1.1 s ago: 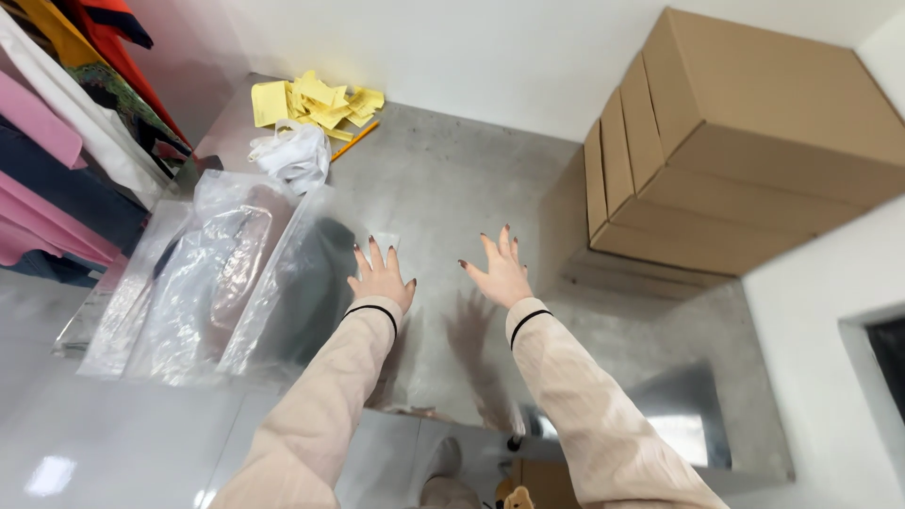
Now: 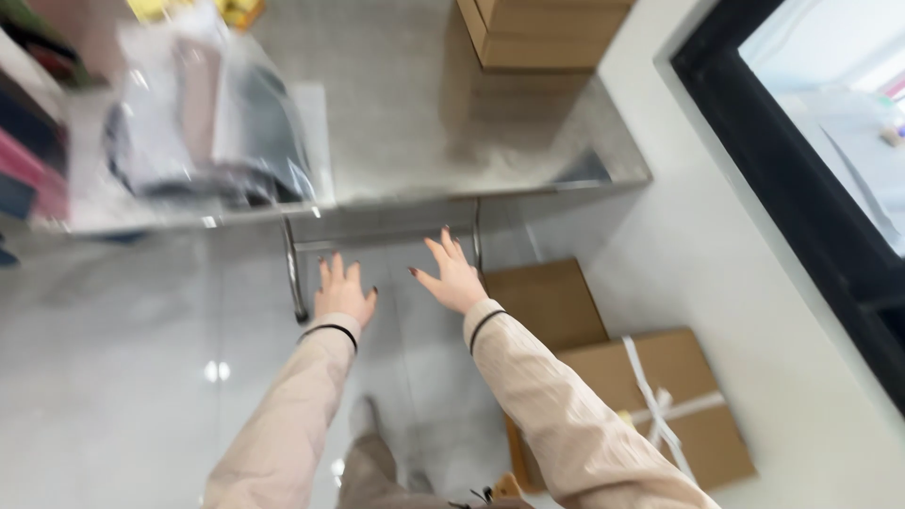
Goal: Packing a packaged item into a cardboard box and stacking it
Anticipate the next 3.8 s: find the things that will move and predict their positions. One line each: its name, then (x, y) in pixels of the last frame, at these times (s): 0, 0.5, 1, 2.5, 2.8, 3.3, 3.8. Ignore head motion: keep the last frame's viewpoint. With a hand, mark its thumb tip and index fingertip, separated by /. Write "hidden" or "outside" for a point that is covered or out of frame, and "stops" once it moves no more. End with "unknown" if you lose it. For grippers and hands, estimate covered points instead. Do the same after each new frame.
left hand: (373, 292)/(354, 266) (375, 423)/(347, 395) outside outside outside outside outside
right hand: (413, 271)/(427, 243) (438, 407)/(452, 369) outside outside outside outside outside

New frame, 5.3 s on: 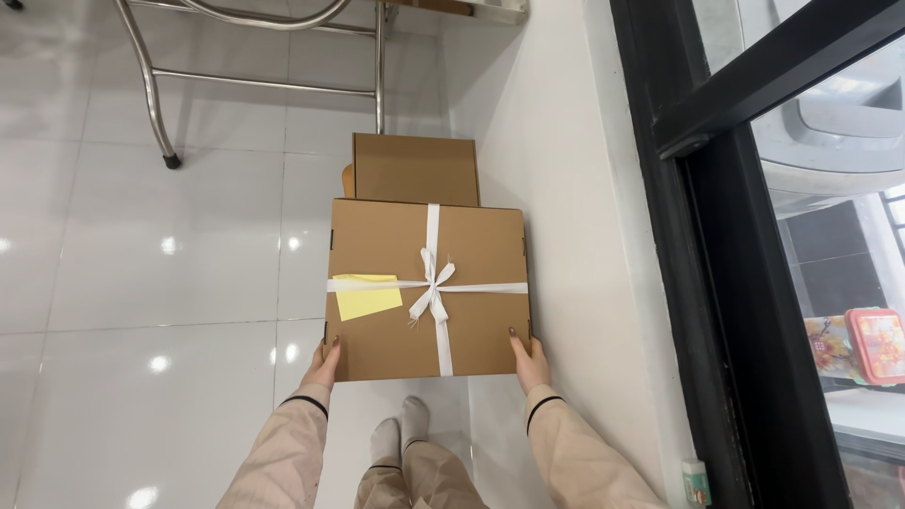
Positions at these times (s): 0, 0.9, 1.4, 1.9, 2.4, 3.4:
cardboard box with white ribbon and yellow note: (428, 290) (415, 347) (390, 408) outside outside outside
left hand: (340, 333)/(321, 343) (326, 416)/(309, 399) (287, 496)/(273, 468) outside outside outside
right hand: (509, 325)/(533, 336) (507, 387)/(513, 382) (497, 453)/(499, 440) outside outside outside

